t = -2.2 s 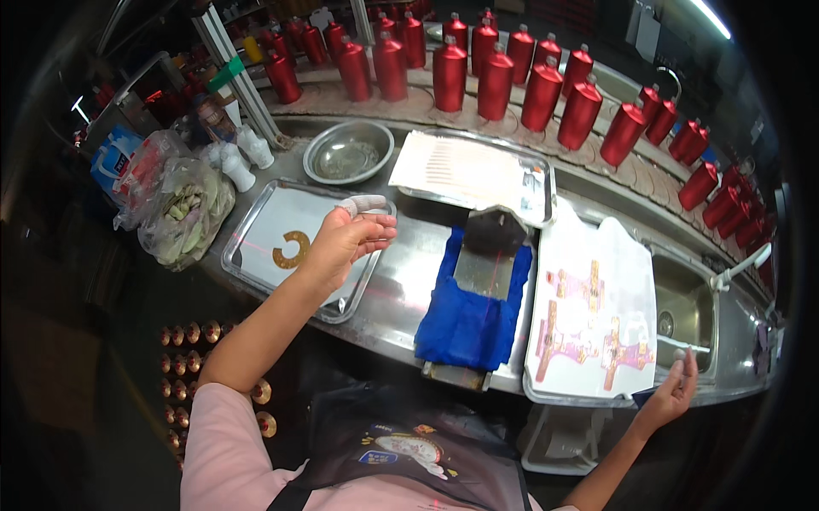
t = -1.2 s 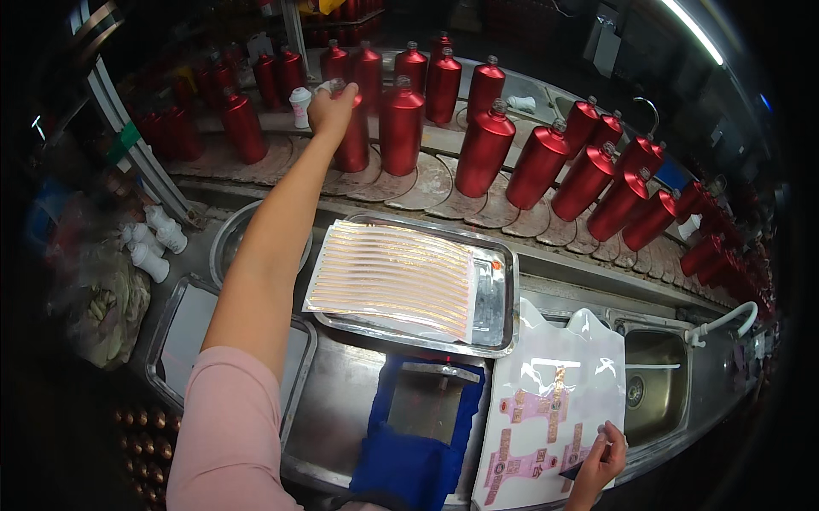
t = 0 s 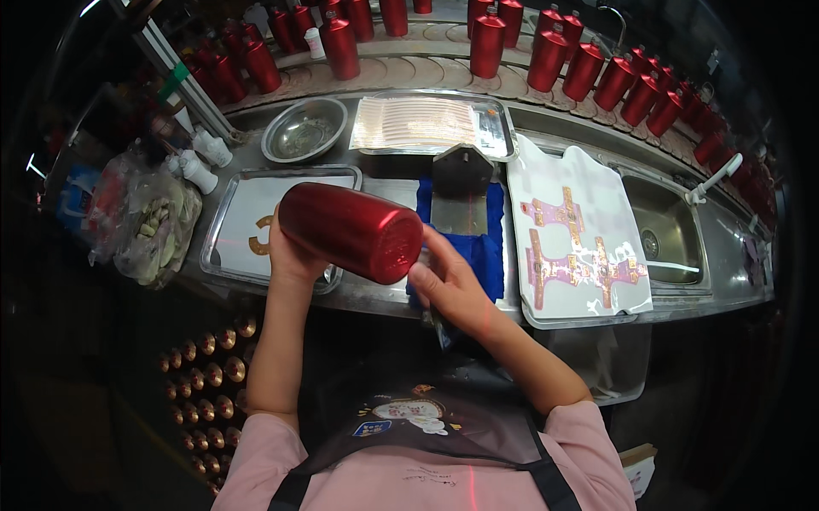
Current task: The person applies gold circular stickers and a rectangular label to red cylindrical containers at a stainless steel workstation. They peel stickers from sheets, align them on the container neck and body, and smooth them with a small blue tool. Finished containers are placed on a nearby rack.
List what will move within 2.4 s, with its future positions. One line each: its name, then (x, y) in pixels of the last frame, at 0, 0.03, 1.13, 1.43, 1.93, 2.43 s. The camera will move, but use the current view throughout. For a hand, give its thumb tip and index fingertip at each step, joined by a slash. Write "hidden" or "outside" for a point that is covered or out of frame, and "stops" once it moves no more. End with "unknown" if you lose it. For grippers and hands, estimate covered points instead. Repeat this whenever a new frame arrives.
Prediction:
red cylindrical bottle: (349, 230) (358, 237) (363, 213) (366, 216) (370, 232) (370, 232)
small blue scraper tool: (440, 331) (440, 325) hidden hidden hidden (499, 302)
left hand: (285, 197)/(312, 185) (290, 198)/(319, 187) (384, 248)/(369, 167) (393, 254)/(365, 171) (263, 258)/(233, 233) (248, 233)/(221, 227)
right hand: (412, 275)/(405, 225) (413, 270)/(402, 227) (391, 247)/(401, 174) (395, 242)/(398, 174) (451, 249)/(452, 201) (480, 258)/(482, 217)

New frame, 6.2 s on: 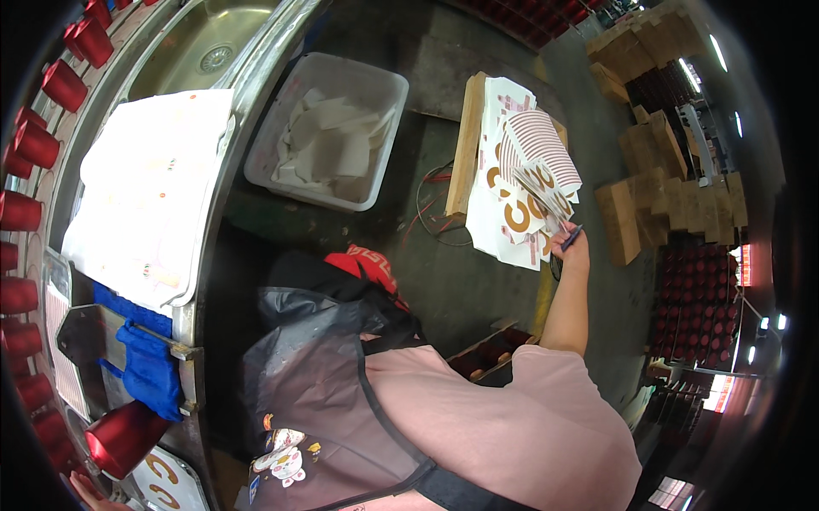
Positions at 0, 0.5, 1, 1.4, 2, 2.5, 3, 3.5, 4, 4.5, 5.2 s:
small blue scraper tool: (571, 238) (583, 225) (581, 224) (546, 235) (529, 245) (516, 235) (503, 217) (511, 212) (522, 211) (525, 213) (521, 207)
sheets of gold ring stickers: (543, 195) (552, 183) (554, 182) (535, 186) (531, 193) (528, 189) (520, 181) (532, 179) (535, 174) (530, 171) (526, 166)
right hand: (565, 220)/(565, 224) (574, 211)/(574, 211) (577, 208)/(573, 208) (548, 217)/(549, 221) (545, 224)/(538, 222) (540, 218)/(526, 209) (514, 206)/(512, 209) (523, 198)/(517, 198) (532, 199)/(530, 196) (536, 197)/(530, 194) (523, 195)/(524, 196)

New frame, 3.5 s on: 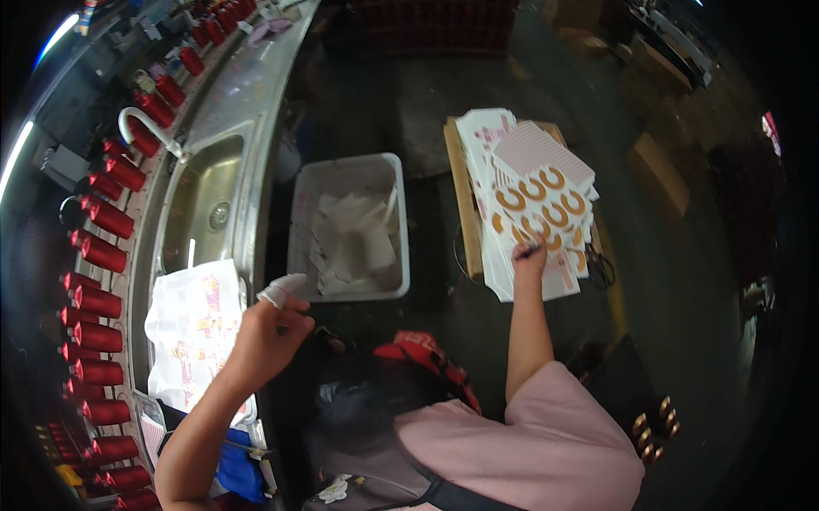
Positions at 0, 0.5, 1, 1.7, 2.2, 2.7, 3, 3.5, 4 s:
small blue scraper tool: (529, 250) (539, 245) (542, 248) (536, 242) (553, 235) (548, 234) (548, 233) (551, 235) (532, 250)
sheets of gold ring stickers: (540, 207) (540, 201) (534, 202) (528, 198) (526, 194) (526, 193) (526, 191) (528, 194) (531, 198)
left hand: (306, 324)/(300, 279) (289, 324)/(281, 279) (287, 331)/(279, 286) (273, 335)/(264, 290) (280, 337)/(273, 293) (290, 336)/(280, 295) (291, 337)/(282, 293) (296, 328)/(288, 291) (327, 323)/(320, 287)
right hand: (536, 232)/(531, 233) (547, 228)/(542, 227) (549, 226)/(541, 226) (535, 228)/(535, 231) (551, 220)/(551, 227) (541, 217)/(544, 222) stops

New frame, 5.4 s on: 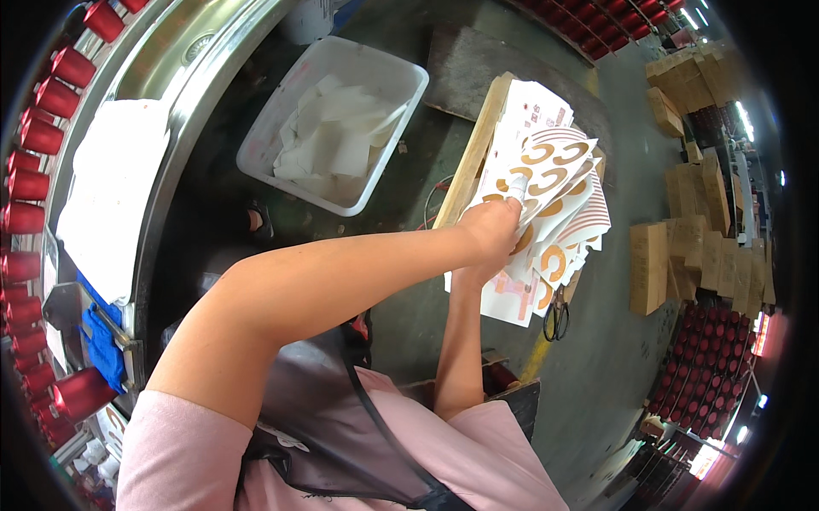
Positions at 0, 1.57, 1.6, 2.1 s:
sheets of gold ring stickers: (540, 179) (526, 196) (526, 196) (515, 187)
left hand: (510, 233)/(499, 214) (475, 196)/(469, 181) (474, 196)/(468, 180) (460, 182)/(457, 157)
right hand: (484, 203)/(513, 217) (527, 231)/(539, 232) (530, 230)/(542, 234) (526, 233)/(530, 242)

